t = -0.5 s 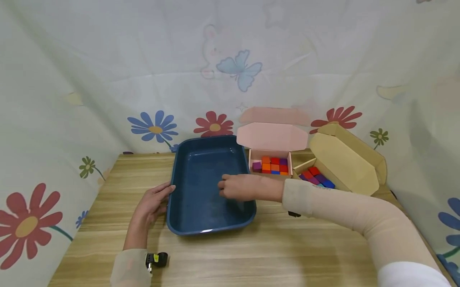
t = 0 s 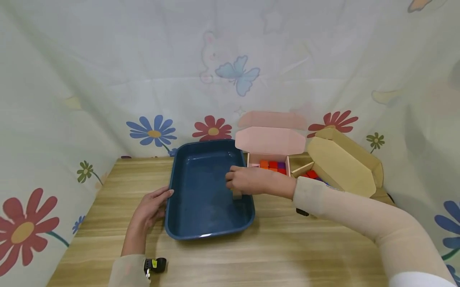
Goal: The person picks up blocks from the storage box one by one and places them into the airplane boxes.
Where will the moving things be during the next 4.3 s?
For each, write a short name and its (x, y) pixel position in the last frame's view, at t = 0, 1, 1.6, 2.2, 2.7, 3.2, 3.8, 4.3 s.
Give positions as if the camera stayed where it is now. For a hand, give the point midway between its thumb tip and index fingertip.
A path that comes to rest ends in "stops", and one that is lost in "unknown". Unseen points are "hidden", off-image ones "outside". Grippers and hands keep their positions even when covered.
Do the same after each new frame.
right hand: (228, 189) (250, 161) (251, 159) (248, 162) (248, 169) (251, 168) (233, 162) (215, 200)

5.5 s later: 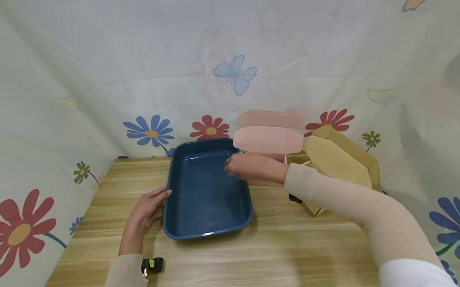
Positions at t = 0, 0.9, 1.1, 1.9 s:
right hand: (225, 173) (247, 163) (247, 168) (248, 173)

